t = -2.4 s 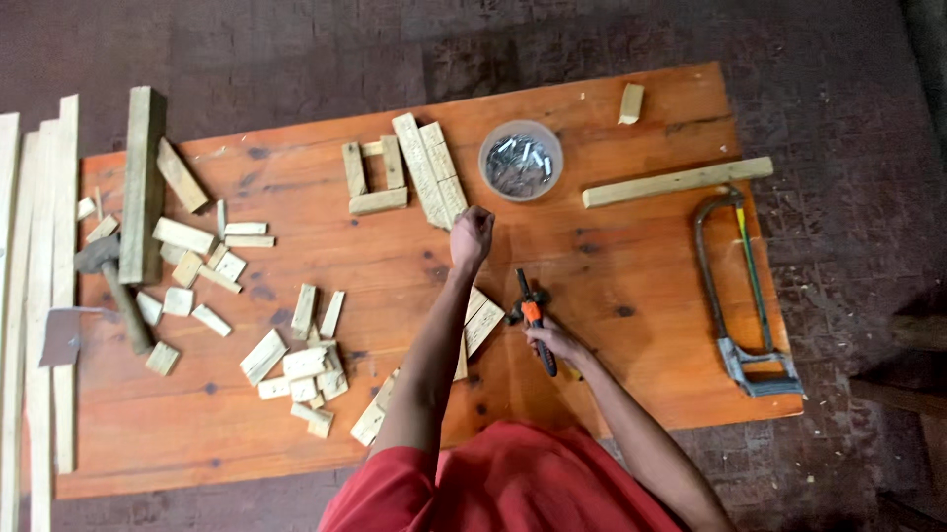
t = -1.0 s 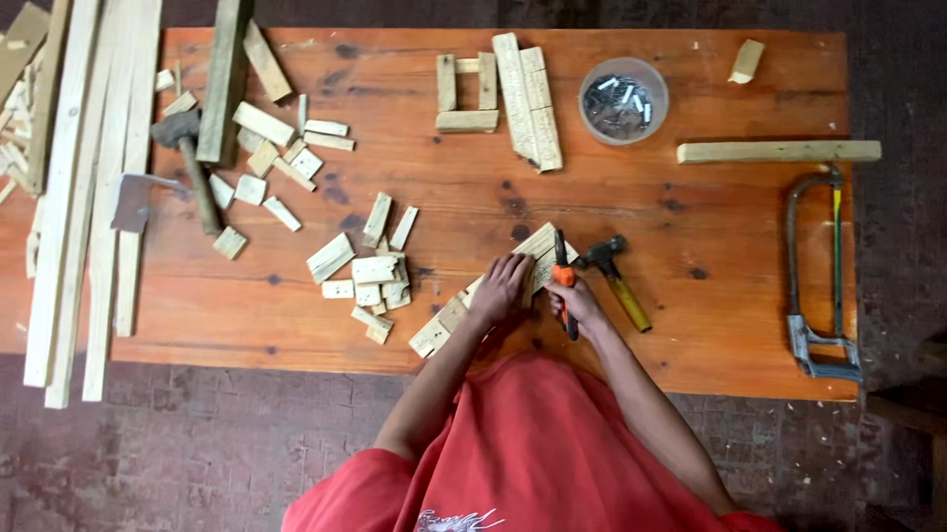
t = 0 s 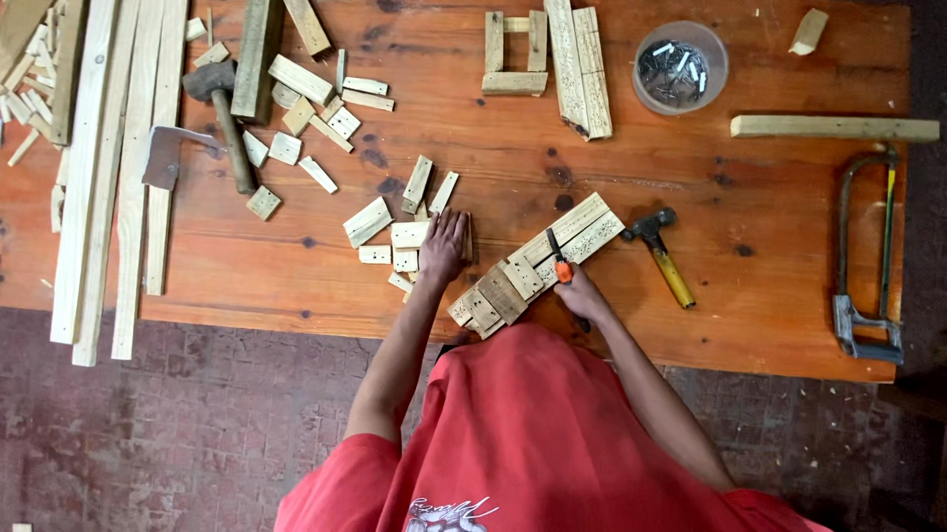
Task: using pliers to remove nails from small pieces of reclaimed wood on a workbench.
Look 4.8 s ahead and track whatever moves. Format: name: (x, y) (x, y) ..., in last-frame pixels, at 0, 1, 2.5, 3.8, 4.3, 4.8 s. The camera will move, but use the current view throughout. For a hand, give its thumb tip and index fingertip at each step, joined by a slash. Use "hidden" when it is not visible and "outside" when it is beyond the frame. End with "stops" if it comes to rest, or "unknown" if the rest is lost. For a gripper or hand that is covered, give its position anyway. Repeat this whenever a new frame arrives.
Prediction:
orange-handled pliers: (562, 270) (556, 296) (549, 294) (605, 265) (667, 256) (700, 265)
left hand: (469, 266)/(464, 215) (536, 298)/(508, 257) (534, 300)/(510, 257) (590, 245)/(589, 242) (634, 203)/(632, 201) (676, 130)/(674, 134)
right hand: (558, 288)/(560, 279) (563, 321)/(571, 294) (557, 320)/(569, 297) (597, 290)/(597, 278) (657, 276)/(648, 270) (688, 286)/(678, 278)

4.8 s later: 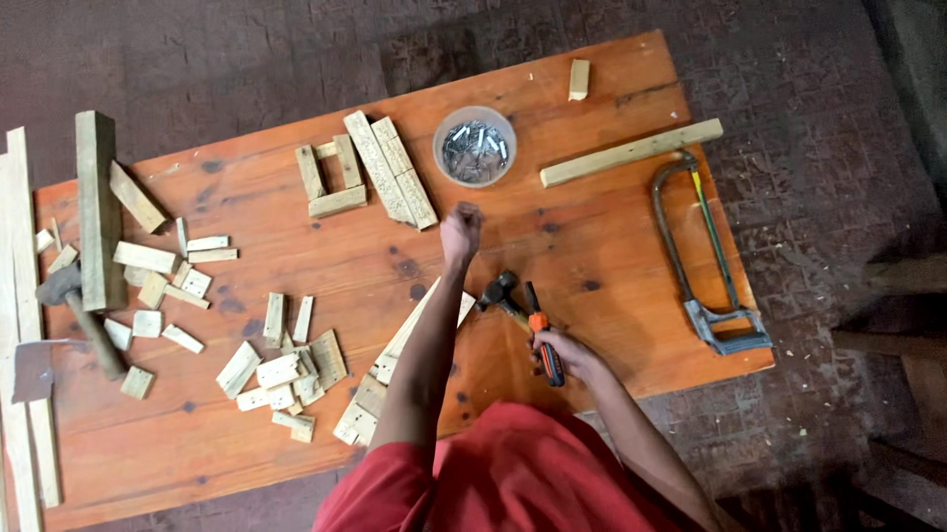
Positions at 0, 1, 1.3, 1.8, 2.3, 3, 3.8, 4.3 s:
orange-handled pliers: (539, 322) (455, 368) (413, 384) (397, 376) (394, 369) (389, 380) (455, 325) (502, 316)
left hand: (478, 208)/(479, 210) (368, 358)/(364, 353) (387, 389)/(364, 374) (389, 392)/(360, 374) (390, 392)/(365, 364) (389, 390)/(358, 373) (420, 306)/(419, 308) (451, 197)/(451, 203)
right hand: (530, 348)/(527, 338) (452, 391)/(455, 382) (418, 408)/(427, 375) (415, 396)/(408, 365) (421, 381)/(403, 357) (398, 400)/(401, 372) (456, 348)/(455, 330) (497, 342)/(496, 329)

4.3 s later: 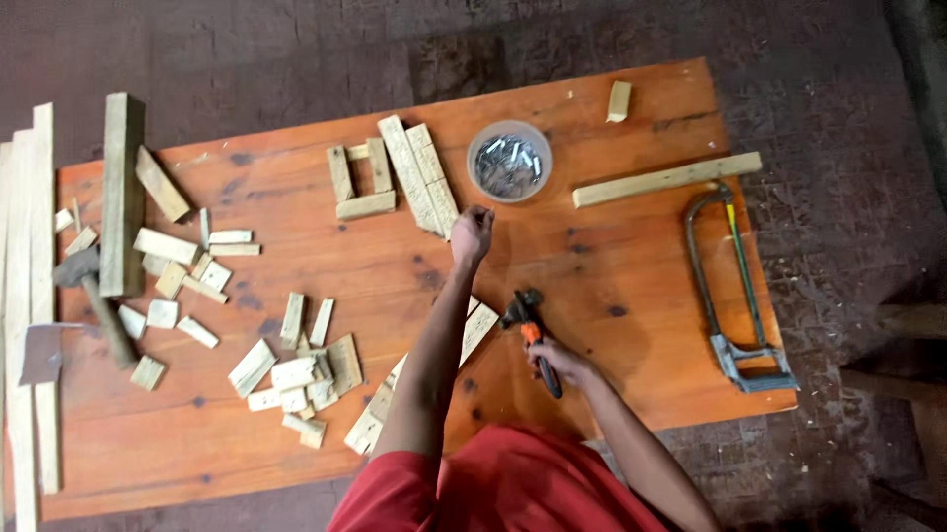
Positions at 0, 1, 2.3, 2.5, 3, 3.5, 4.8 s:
orange-handled pliers: (531, 334) (479, 385) (375, 369) (353, 357) (403, 359) (471, 373) (472, 357)
joined pair of speckled wooden slats: (451, 347) (451, 347) (451, 347) (451, 347) (438, 350) (470, 306) (486, 283)
pale wood block with nail holes: (418, 386) (418, 386) (360, 371) (350, 366) stops
dark tan wood block: (405, 411) (405, 411) (405, 411) (405, 411) (398, 408) (442, 348) (446, 332)
left hand: (490, 210)/(489, 216) (395, 355)/(399, 347) (347, 382)/(344, 375) (338, 387)/(336, 381) (391, 451)/(359, 395) (446, 386)/(407, 333) (466, 364)/(423, 316)
right hand: (526, 362)/(523, 347) (480, 413)/(482, 398) (366, 395)/(366, 372) (345, 379)/(350, 362) (394, 384)/(397, 364) (464, 398)/(468, 376) (477, 381)/(487, 351)

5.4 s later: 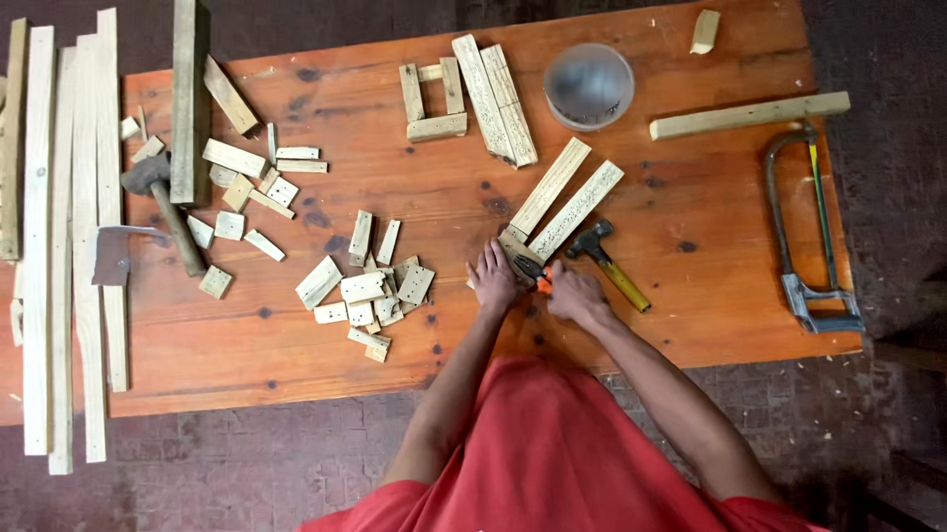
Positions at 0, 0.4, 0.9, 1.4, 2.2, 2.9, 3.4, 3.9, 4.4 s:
orange-handled pliers: (543, 279) (543, 281) (581, 237) (606, 206) (578, 260) (538, 258) (532, 258) (526, 256) (521, 256)
left hand: (529, 287)/(492, 240) (532, 288)/(492, 239) (563, 210)/(560, 209) (580, 149)/(579, 149) (525, 189)/(525, 194) (515, 266)/(491, 250) (519, 268)/(491, 253) (521, 265)/(491, 254) (513, 268)/(488, 255)
right hand: (550, 299)/(558, 271) (549, 299)/(559, 267) (571, 258)/(573, 247) (594, 226)/(593, 223) (573, 282)/(575, 267) (547, 284)/(555, 256) (542, 283)/(548, 250) (543, 277)/(541, 252) (528, 283)/(536, 248)

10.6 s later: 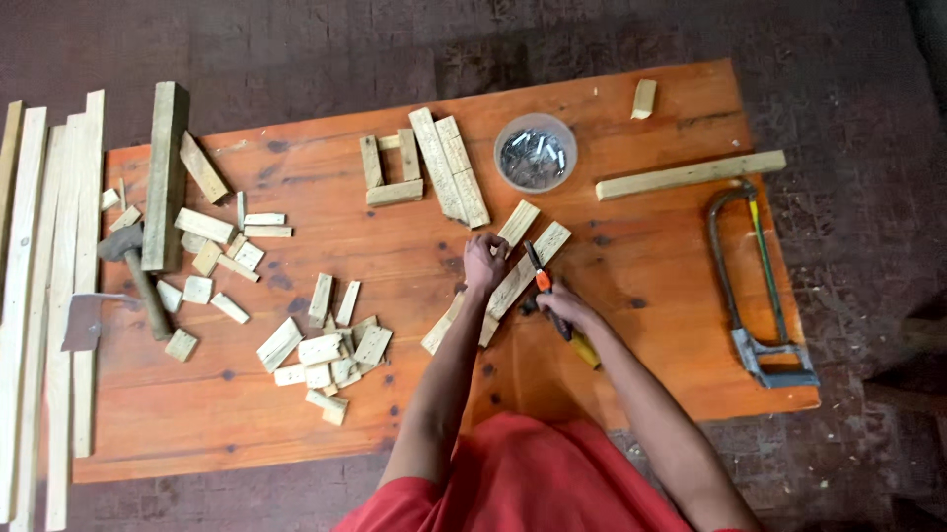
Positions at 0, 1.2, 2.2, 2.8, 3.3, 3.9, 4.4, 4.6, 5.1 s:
orange-handled pliers: (543, 281) (525, 321) (404, 320) (380, 336) (381, 326) (469, 354) (477, 363) (469, 357) (469, 355)
dark tan wood block: hidden (483, 324) (394, 349) (369, 347) stops
left hand: (506, 245)/(504, 248) (461, 291)/(465, 288) (388, 367)/(390, 363) (362, 371)/(367, 370) (367, 371)/(378, 372) (427, 349)/(416, 337) (453, 347)/(434, 326) stops
right hand: (539, 302)/(542, 290) (513, 342)/(511, 325) (399, 343)/(393, 317) (373, 361)/(376, 342) (373, 348)/(375, 330) (463, 381)/(479, 352) (475, 390)/(492, 362) (468, 383)/(484, 356) (472, 380)/(486, 357)

